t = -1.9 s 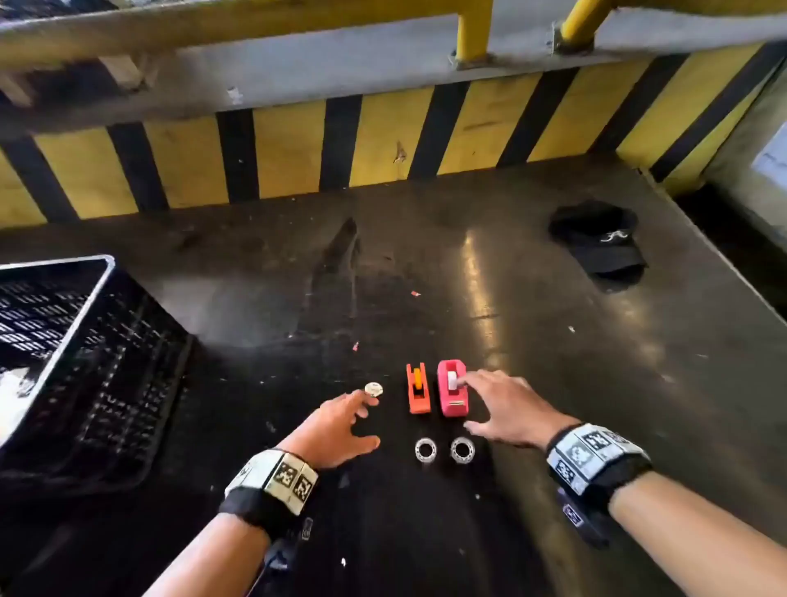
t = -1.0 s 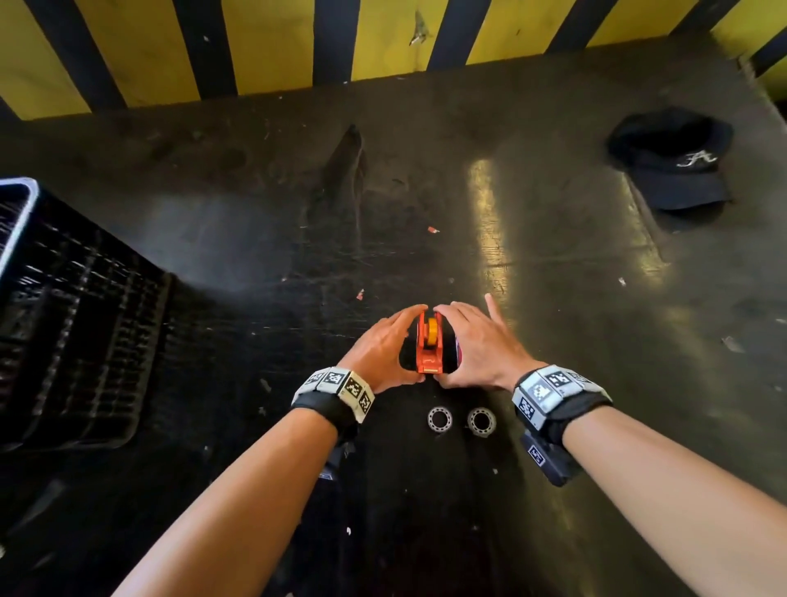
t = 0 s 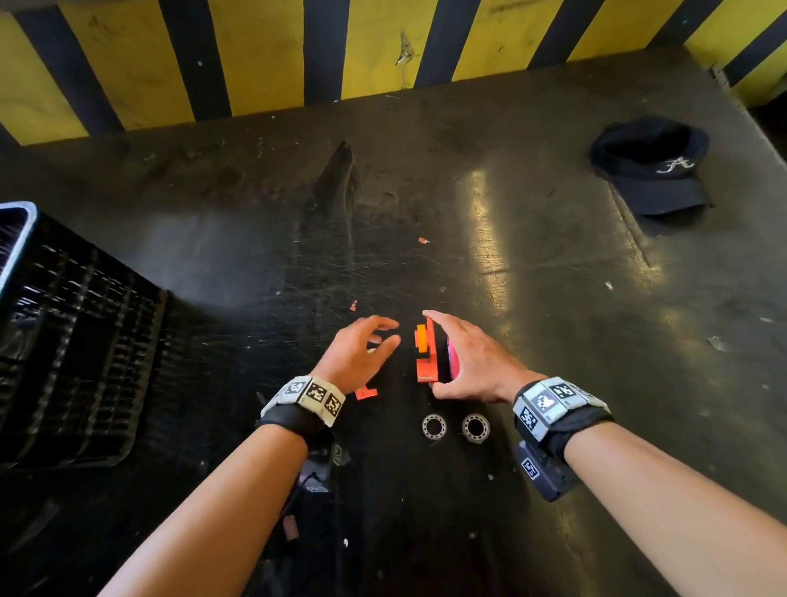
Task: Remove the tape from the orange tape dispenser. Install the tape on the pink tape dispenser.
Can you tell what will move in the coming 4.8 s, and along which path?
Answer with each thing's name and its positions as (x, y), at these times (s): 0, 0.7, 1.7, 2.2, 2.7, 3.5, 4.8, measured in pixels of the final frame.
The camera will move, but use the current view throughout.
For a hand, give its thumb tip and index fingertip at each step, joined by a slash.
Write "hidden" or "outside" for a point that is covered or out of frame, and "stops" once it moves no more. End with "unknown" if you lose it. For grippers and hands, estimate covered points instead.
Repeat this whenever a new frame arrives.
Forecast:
orange tape dispenser body: (429, 354) (446, 360) (453, 377) (437, 383) (430, 361) (442, 355) (434, 374)
orange dispenser side cover: (365, 391) (365, 391) (365, 391) (365, 391) (362, 377) (417, 365) (425, 390)
yellow-orange tape roll: (421, 338) (388, 387) (388, 430) stops
white tape roll: (434, 427) (434, 427) (427, 359) (430, 361) (428, 340) (435, 334) (433, 351)
left hand: (399, 342)/(395, 318) (400, 394)/(398, 376) (424, 372)/(422, 347) (427, 369)/(426, 352) (370, 402)/(350, 333) (416, 367)/(412, 321) (427, 354)/(426, 320)
right hand: (431, 389)/(426, 311) (447, 394)/(452, 319) (452, 410)/(449, 334) (437, 413)/(435, 338) (433, 386)/(432, 329) (445, 375)/(434, 326) (442, 400)/(437, 341)

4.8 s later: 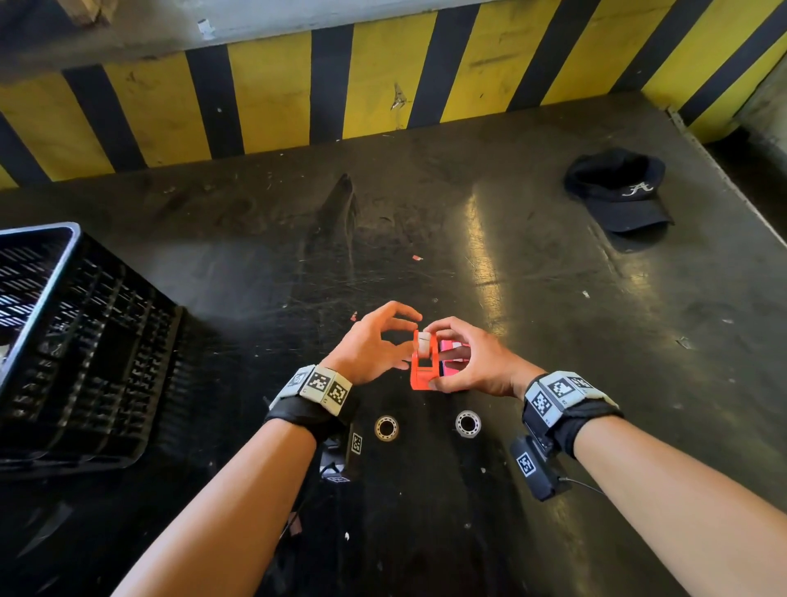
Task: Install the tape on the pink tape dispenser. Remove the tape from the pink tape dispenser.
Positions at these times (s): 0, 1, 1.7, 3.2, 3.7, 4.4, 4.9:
orange tape dispenser body: (425, 364) (429, 367) (431, 363) (415, 352) (420, 357) stops
white tape roll: hidden hidden hidden hidden (456, 350) (447, 337) (441, 343)
left hand: (419, 346)/(418, 318) (421, 368)/(421, 365) (414, 371)/(419, 358) (420, 389)/(405, 319) (424, 401)/(403, 314) (445, 352)/(445, 320) (444, 357)/(440, 329)
right hand: (433, 388)/(428, 337) (432, 387)/(429, 335) (435, 382)/(432, 334) (425, 387)/(421, 329) (451, 374)/(444, 305) (453, 384)/(448, 313) (451, 391)/(446, 321)

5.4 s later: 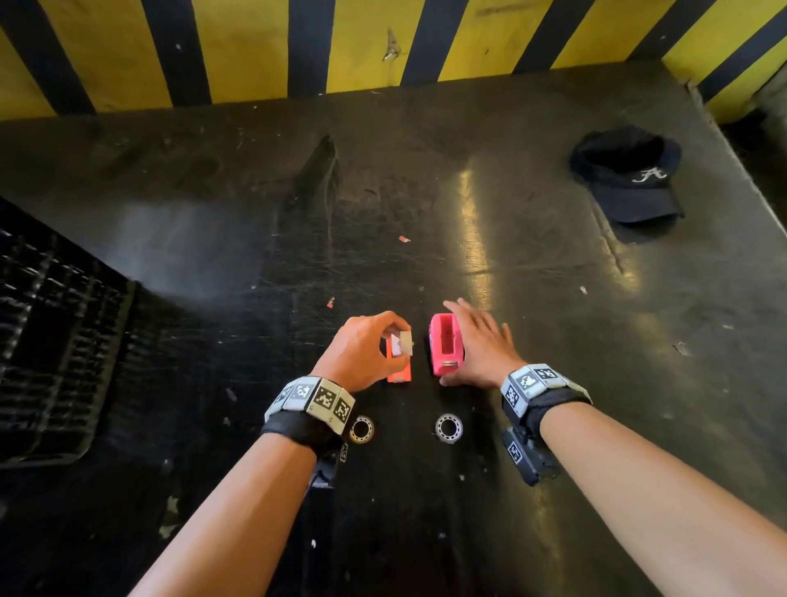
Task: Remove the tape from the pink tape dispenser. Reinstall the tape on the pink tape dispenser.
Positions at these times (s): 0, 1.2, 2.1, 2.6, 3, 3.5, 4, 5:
white tape roll: (449, 428) (449, 428) (448, 434) (427, 396) (423, 396) (423, 391) (427, 351) (440, 343)
white tape roll: (405, 343) (402, 404) (403, 423) (403, 433) stops
small clear plastic spindle: (396, 345) (432, 361) (492, 399) (444, 397) (429, 394) hidden hidden hidden
left hand: (405, 359)/(406, 327) (403, 414)/(404, 393) (451, 446)/(463, 413) (427, 401)/(426, 385) (421, 405)/(418, 382) (422, 400)/(423, 376) (423, 355)/(426, 339) (440, 353)/(436, 319)
right hand: (442, 379)/(449, 304) (436, 365)/(445, 366) (499, 401)/(502, 406) (452, 397)/(453, 402) (433, 395)/(432, 395) (450, 380)/(445, 377) (450, 389)/(458, 308) (438, 396)/(447, 313)

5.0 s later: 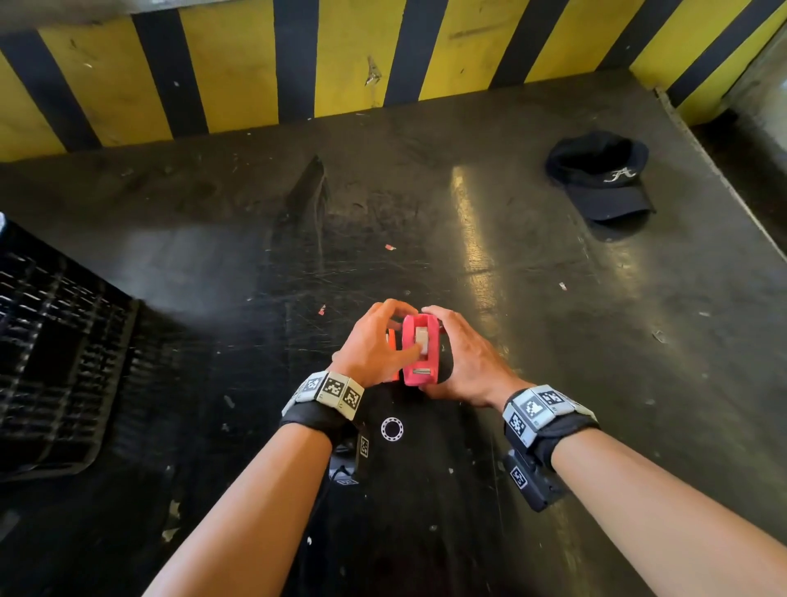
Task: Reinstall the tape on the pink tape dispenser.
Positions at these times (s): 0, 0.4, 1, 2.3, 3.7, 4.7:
yellow-orange tape roll: (354, 429) (354, 429) (354, 429) (354, 429) (350, 434) (305, 364)
white tape roll: (391, 428) (391, 428) (391, 428) (391, 428) (390, 428) (332, 361)
left hand: (421, 348)/(416, 317) (408, 346)/(410, 316) (417, 339)/(416, 333) (357, 344)/(387, 357) (356, 454)/(357, 416) (317, 374)/(307, 347)
right hand: (421, 390)/(426, 311) (418, 389)/(418, 324) (420, 387)/(417, 318) (422, 381)/(426, 304) (397, 455)/(382, 422) (333, 372)/(327, 341)

